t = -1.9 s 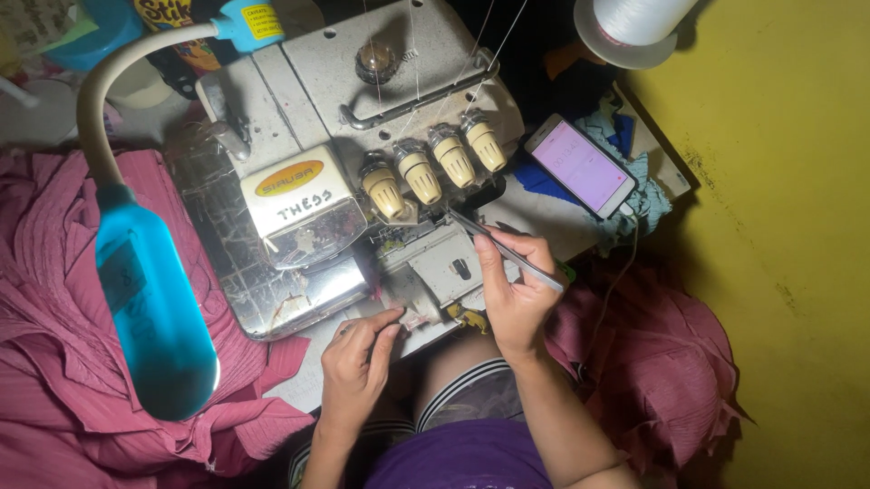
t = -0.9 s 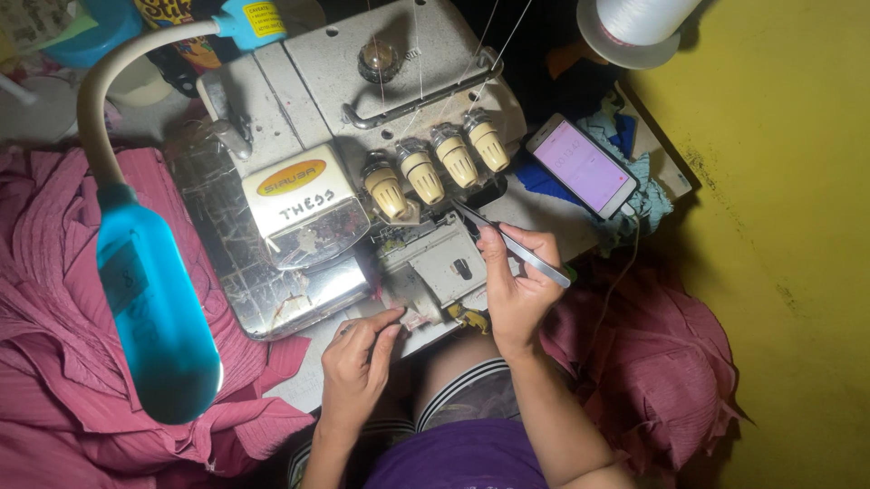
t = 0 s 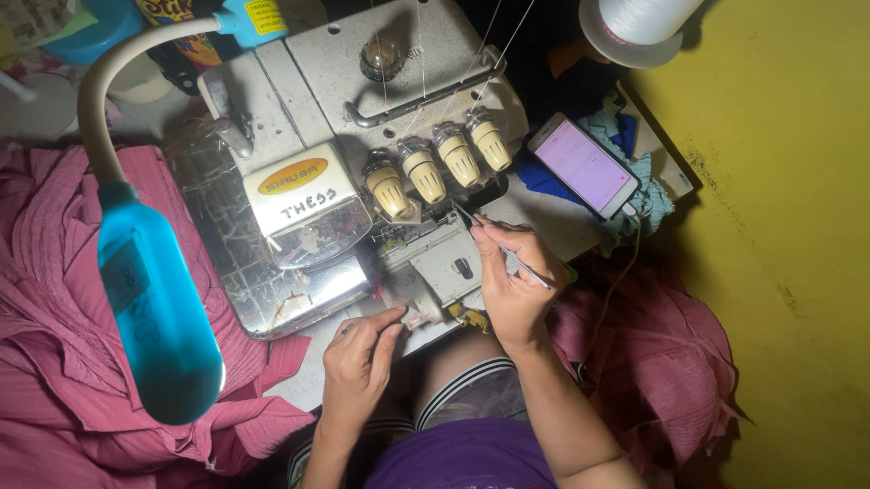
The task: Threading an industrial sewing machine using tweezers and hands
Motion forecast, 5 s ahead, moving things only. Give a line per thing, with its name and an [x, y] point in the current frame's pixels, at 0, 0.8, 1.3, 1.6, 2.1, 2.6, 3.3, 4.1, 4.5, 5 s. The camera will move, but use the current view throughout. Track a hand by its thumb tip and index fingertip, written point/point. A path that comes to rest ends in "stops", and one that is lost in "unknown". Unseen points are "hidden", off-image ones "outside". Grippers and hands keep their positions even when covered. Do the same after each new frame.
metal tweezers: [504, 249] [507, 248] [510, 244] [510, 244] [503, 244] [505, 244] [504, 254] [536, 276] [501, 253] [497, 246]
left hand: [394, 327]/[400, 315] [395, 329]/[401, 316] [394, 327]/[400, 315] [394, 328]/[400, 315] [396, 328]/[400, 316] [397, 328]/[401, 316] [396, 328]/[400, 318] [395, 329]/[396, 335] [386, 328]/[386, 344] [391, 326]/[392, 333]
right hand: [478, 231]/[489, 231] [483, 235]/[499, 238] [486, 231]/[501, 233] [484, 229]/[498, 233] [476, 227]/[484, 227] [479, 228]/[491, 229] [479, 238]/[493, 241] [502, 273]/[504, 269] [479, 242]/[483, 237] [466, 227]/[475, 223]

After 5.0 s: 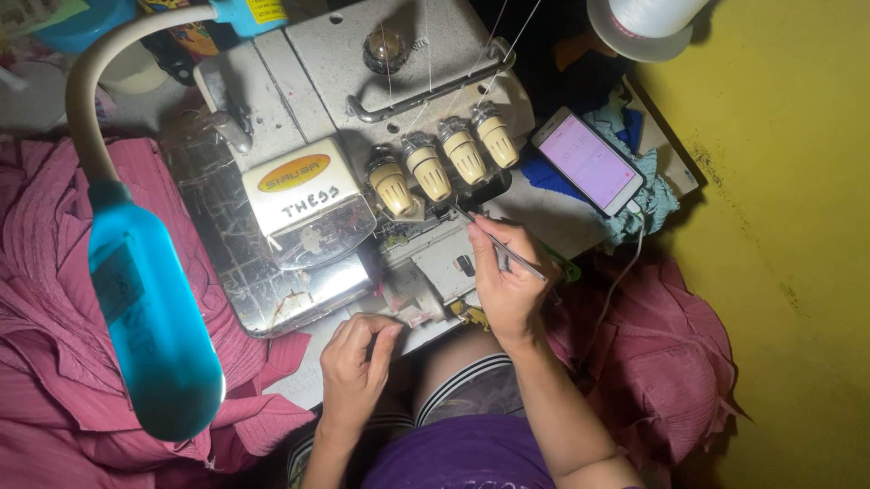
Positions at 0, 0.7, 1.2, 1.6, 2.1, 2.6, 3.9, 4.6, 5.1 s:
metal tweezers: [502, 246] [515, 252] [515, 245] [512, 250] [505, 253] [482, 256] [502, 260] [496, 255] [506, 263]
right hand: [471, 226]/[480, 222] [493, 238]/[503, 232] [493, 232]/[505, 224] [492, 238]/[501, 231] [479, 227]/[483, 225] [465, 230]/[467, 232] [476, 238]/[487, 235] [470, 231]/[477, 228] [488, 245]/[497, 247]

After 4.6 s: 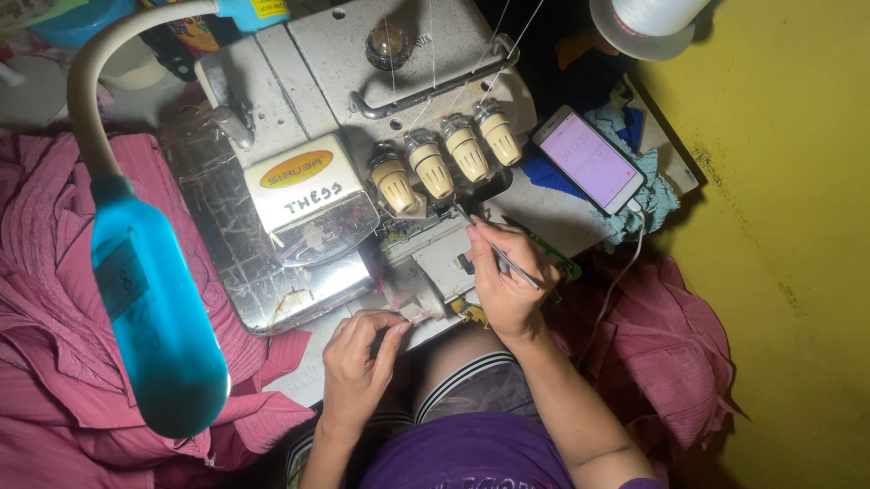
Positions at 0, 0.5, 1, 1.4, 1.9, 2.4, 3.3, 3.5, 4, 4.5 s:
metal tweezers: [499, 253] [509, 260] [515, 251] [514, 248] [516, 242] [522, 236] [523, 227] stops
left hand: [399, 325]/[400, 327] [399, 325]/[400, 327] [401, 326]/[401, 328] [401, 326]/[401, 328] [398, 327]/[399, 329] [401, 327]/[400, 323] [397, 326]/[398, 321] [397, 325]/[398, 320] [446, 221]/[442, 210] [442, 207]/[437, 211]
right hand: [473, 228]/[480, 225] [490, 243]/[500, 244] [494, 238]/[510, 235] [491, 233]/[503, 232] [493, 222]/[497, 221] [501, 231]/[511, 222] [494, 212]/[499, 212] [486, 210]/[497, 209] [486, 205]/[491, 210] [486, 207]/[487, 212]

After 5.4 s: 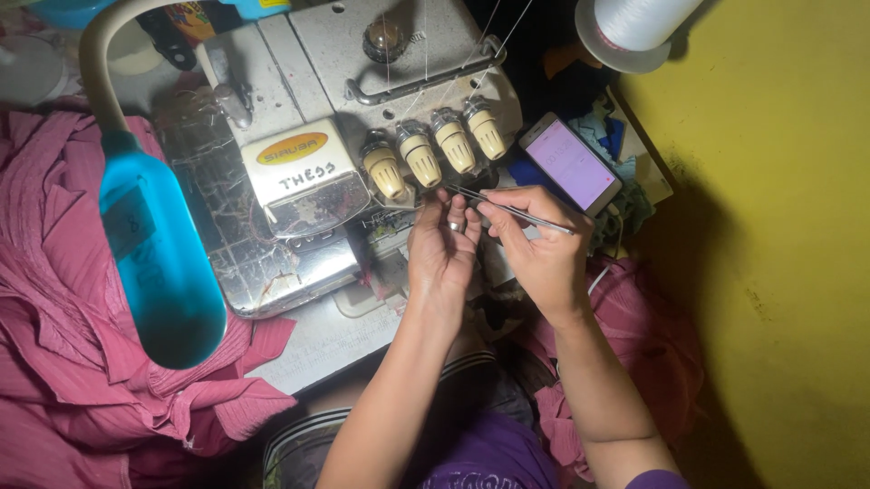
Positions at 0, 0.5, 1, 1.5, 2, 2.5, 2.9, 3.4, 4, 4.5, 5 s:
left hand: [441, 192]/[437, 195] [438, 212]/[441, 216] [431, 213]/[436, 219] [425, 209]/[429, 203] [427, 209]/[427, 204] [429, 203]/[426, 203] [426, 208]/[424, 206] [429, 209]/[426, 206] [430, 210]/[427, 203] [428, 208]/[426, 202] [430, 201]/[426, 202]
right hand: [486, 197]/[489, 195] [483, 201]/[492, 195] [480, 203]/[488, 198] [482, 203]/[491, 200] [479, 199]/[485, 201] [467, 194]/[471, 195] [493, 206]/[498, 206] [492, 205]/[498, 206] [487, 203]/[493, 205] [488, 195]/[493, 193] [484, 195]/[491, 190]

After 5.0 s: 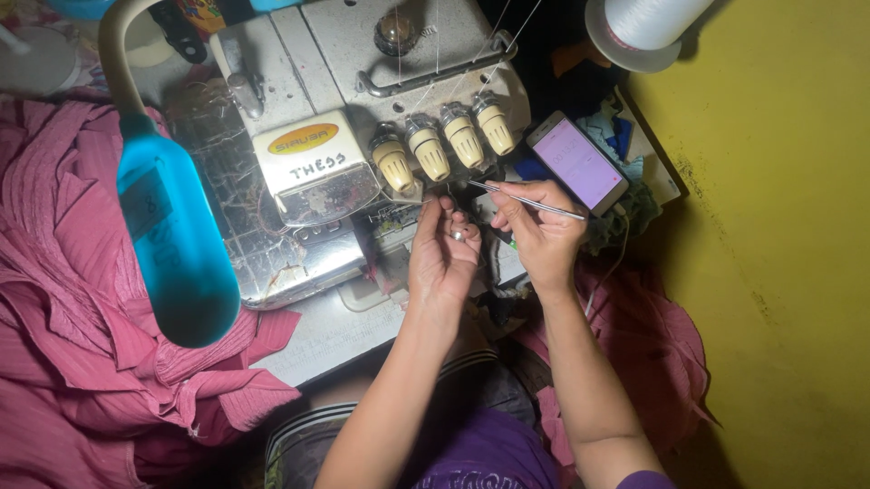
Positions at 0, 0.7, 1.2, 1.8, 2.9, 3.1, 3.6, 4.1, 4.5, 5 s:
left hand: [437, 198]/[433, 199] [448, 185]/[440, 190] [450, 189]/[447, 192] [439, 202]/[444, 208] [446, 189]/[439, 191] [443, 185]/[439, 189] [444, 185]/[440, 188] [440, 197]/[446, 200] [436, 216]/[444, 220] [431, 219]/[438, 213]

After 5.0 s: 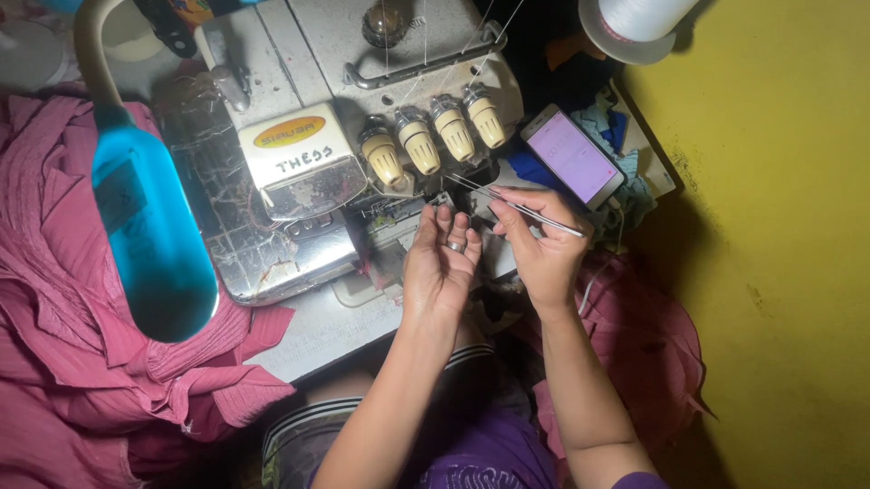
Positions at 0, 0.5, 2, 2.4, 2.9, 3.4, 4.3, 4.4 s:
metal tweezers: [518, 205] [512, 202] [519, 195] [522, 193] [580, 251] [552, 218] [522, 201] [521, 200]
white sewing thread: [442, 192] [442, 190] [444, 184] [445, 182] [475, 277] [463, 217] [454, 204] [454, 205]
left hand: [426, 215]/[433, 209] [425, 214]/[429, 207] [435, 186]/[429, 191] [439, 186]/[439, 190] [440, 292]/[441, 304] [418, 246]/[432, 247] [423, 230]/[425, 219] [422, 231]/[424, 219]
right hand: [491, 198]/[499, 192] [485, 194]/[492, 189] [481, 183]/[488, 176] [486, 182]/[492, 176] [559, 242]/[543, 233] [536, 206]/[527, 206] [493, 194]/[499, 188] [493, 193]/[498, 187]

